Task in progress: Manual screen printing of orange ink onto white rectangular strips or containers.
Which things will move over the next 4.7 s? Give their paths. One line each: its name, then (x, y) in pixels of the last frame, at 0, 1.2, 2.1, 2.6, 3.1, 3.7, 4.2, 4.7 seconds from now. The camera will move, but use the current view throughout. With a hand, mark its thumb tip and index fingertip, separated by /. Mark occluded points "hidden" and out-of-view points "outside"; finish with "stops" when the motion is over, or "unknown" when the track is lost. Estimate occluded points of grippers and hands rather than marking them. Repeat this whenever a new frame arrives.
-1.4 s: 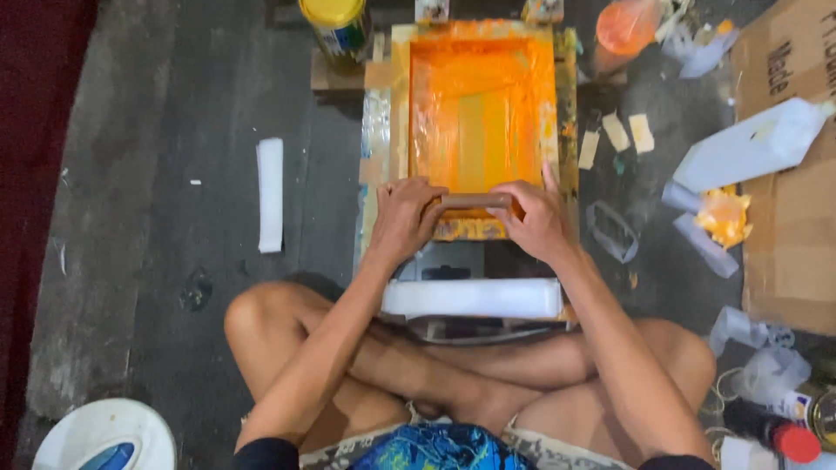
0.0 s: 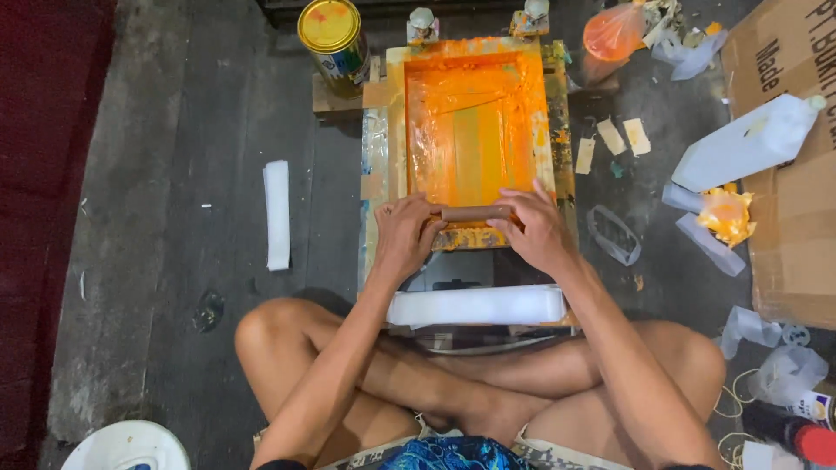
wooden squeegee: (475, 214) (480, 219) (541, 193) stops
wooden printing screen with orange ink: (472, 141) (472, 141) (472, 141) (468, 154) (469, 154) (483, 106) stops
translucent white strip: hidden hidden hidden hidden (465, 260) (467, 213) (466, 227) (446, 275)
left hand: (447, 220)/(440, 219) (445, 229)/(445, 216) (445, 223)/(432, 193) (427, 268)/(398, 204) (421, 244)/(370, 186) (411, 145)/(342, 88) (409, 144)/(344, 87) (424, 195)/(350, 110)
right hand: (493, 220)/(497, 207) (495, 228)/(500, 215) (552, 209)/(556, 220) (554, 223)/(574, 215) (485, 295)/(484, 297) (470, 296)/(475, 264) (470, 293)/(476, 282) (498, 282)/(489, 280)

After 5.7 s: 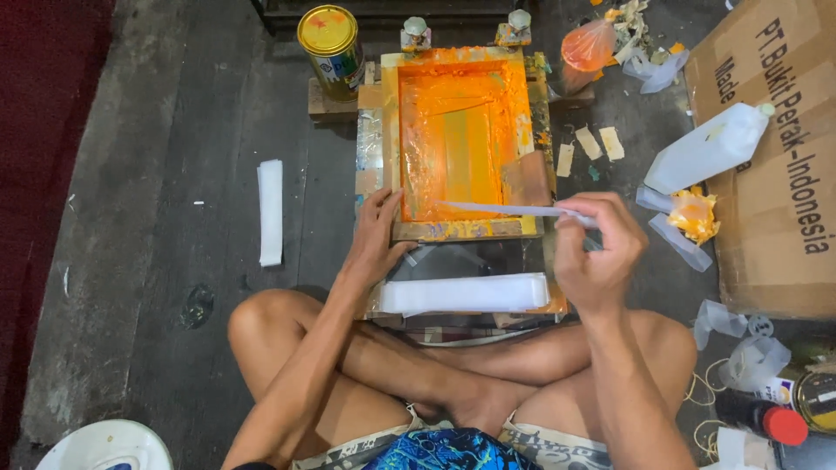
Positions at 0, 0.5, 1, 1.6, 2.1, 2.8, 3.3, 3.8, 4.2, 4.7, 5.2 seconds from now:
translucent white strip: (520, 210) (267, 161) (218, 176) (227, 204) (232, 205) (229, 202) hidden hidden hidden hidden hidden
translucent white strip: hidden hidden hidden hidden hidden hidden (417, 283) (434, 283) (435, 289) (452, 264) (484, 280)
left hand: (417, 243)/(404, 190) (305, 203)/(313, 213) (206, 236)/(216, 249) (190, 215)/(197, 208) (222, 208)/(225, 199) (208, 196)/(191, 187) (393, 293)/(396, 267) (406, 286)/(401, 269) (407, 279)/(398, 283) (420, 246)/(426, 247) (400, 254)/(374, 214)
right hand: (571, 213)/(552, 210) (303, 247)/(286, 237) (209, 196)/(210, 206) (239, 206)/(240, 205) (237, 206)/(244, 198) (253, 197)/(262, 187) (434, 283)/(432, 263) (448, 280)/(447, 268) (450, 284)/(450, 274) (483, 272)/(474, 257) (522, 275)/(511, 264)

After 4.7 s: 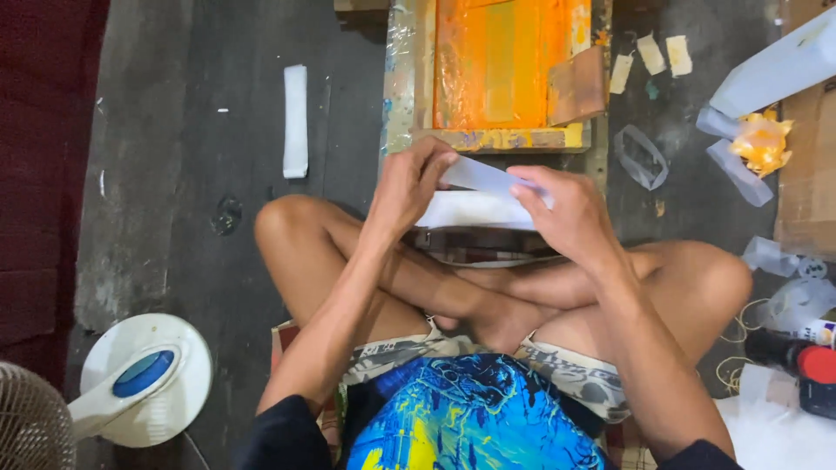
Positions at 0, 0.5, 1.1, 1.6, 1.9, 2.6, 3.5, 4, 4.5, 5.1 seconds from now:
wooden printing screen with orange ink: (503, 50) (492, 54) (506, 12) outside outside outside outside outside outside (511, 29)
translucent white strip: (487, 180) (517, 203) (505, 149) (493, 114) (492, 112) (491, 105) (488, 102) (488, 100) (491, 96) hidden
left hand: (454, 160)/(460, 162) (430, 175)/(404, 132) (424, 75)/(393, 52) (420, 21)/(387, 12) (419, 10)/outside (421, 3)/outside (416, 5)/outside (416, 4)/outside (419, 15)/(383, 2) (441, 160)/(411, 122)
right hand: (518, 191)/(510, 175) (557, 199)/(546, 188) (522, 171)/(514, 156) (481, 187)/(484, 174) (480, 197)/(485, 181) (483, 184)/(483, 171) (484, 185)/(483, 169) (481, 183)/(481, 167) (482, 178)/(475, 170) (491, 179)/(485, 172)

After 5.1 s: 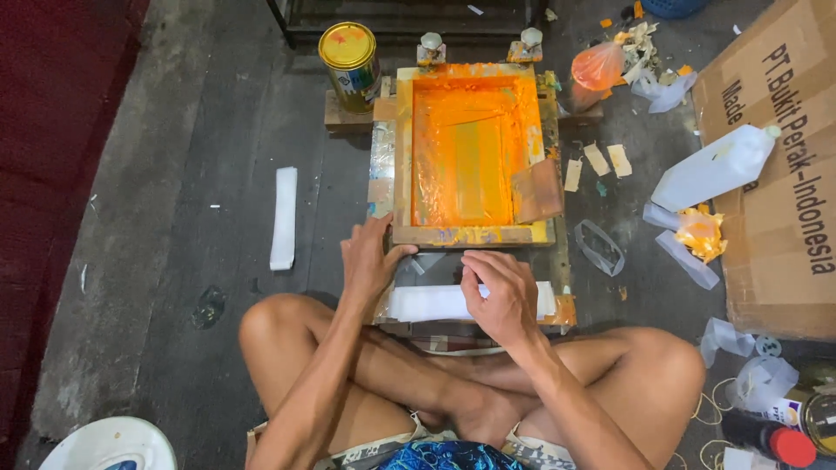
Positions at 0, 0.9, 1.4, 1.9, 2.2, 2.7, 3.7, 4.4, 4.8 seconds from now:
wooden squeegee: (537, 191) (499, 199) (466, 151) (469, 214) (464, 160) (465, 199) (465, 214) (468, 174) (468, 204)
wooden printing screen with orange ink: (472, 153) (444, 104) stops
left hand: (421, 249)/(393, 215) (415, 171)/(395, 172) (412, 164)/(392, 161) (409, 146)/(388, 136) (411, 178)/(393, 172) (407, 155)/(388, 143) (409, 167)/(388, 156) (413, 200)/(396, 186) (413, 169)/(393, 156)
right hand: (465, 267)/(460, 261) (495, 212)/(503, 200) (473, 163)/(462, 146) (477, 223)/(470, 205) (475, 172)/(468, 154) (474, 207)/(466, 191) (478, 221)/(472, 208) (482, 184)/(475, 166) (482, 212)/(475, 200)

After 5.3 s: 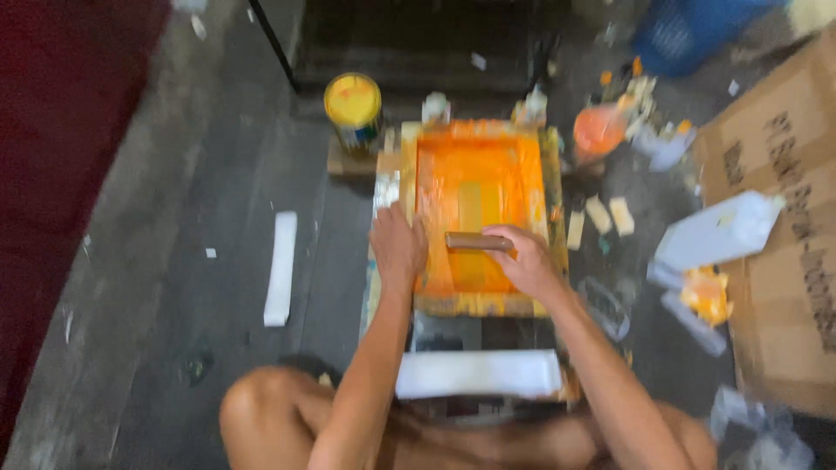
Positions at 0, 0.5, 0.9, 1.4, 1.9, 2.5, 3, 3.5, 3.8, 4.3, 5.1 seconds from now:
wooden squeegee: (478, 243) (473, 229) (475, 253) (474, 215) (478, 267) (473, 223) (476, 261) (469, 206) (470, 228) (474, 246) (472, 250)
left hand: (418, 218)/(400, 208) (418, 224)/(399, 214) (416, 187)/(395, 174) (421, 240)/(404, 226) (417, 200)/(395, 185) (424, 244)/(406, 232) (413, 191)/(398, 181) (420, 236)/(401, 222) (417, 225)/(399, 216) (409, 196)/(391, 185) (410, 191)/(389, 178)
right hand: (490, 251)/(483, 237) (485, 240)/(482, 227) (490, 257)/(481, 244) (485, 228)/(478, 211) (490, 274)/(479, 260) (483, 235)/(478, 220) (488, 267)/(477, 253) (477, 218)/(473, 204) (479, 240)/(476, 226) (483, 254)/(477, 241) (483, 256)/(475, 244)

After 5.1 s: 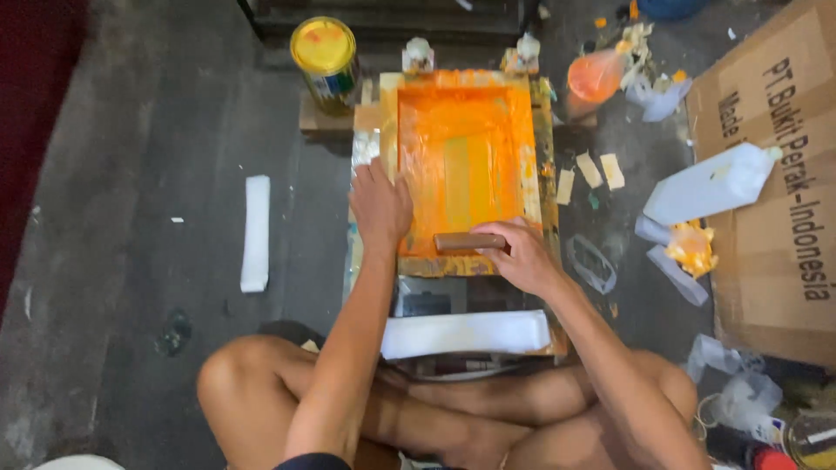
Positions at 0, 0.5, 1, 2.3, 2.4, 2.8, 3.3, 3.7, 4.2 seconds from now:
wooden squeegee: (470, 242) (472, 202) (470, 237) (474, 246) (474, 245) (465, 188) (467, 231) (466, 231) (466, 196)
left hand: (403, 178)/(380, 164) (407, 219)/(387, 208) (407, 195)/(385, 183) (407, 172)/(384, 158) (407, 173)/(385, 159) (412, 212)/(394, 202) (402, 181)/(379, 168) (398, 179)/(375, 166) (409, 212)/(389, 198)
right hand: (482, 248)/(474, 236) (483, 217)/(479, 199) (480, 244)/(473, 232) (491, 256)/(480, 242) (490, 255)/(480, 241) (478, 201)/(473, 187) (481, 242)/(472, 225) (478, 240)/(470, 225) (476, 209)/(470, 194)

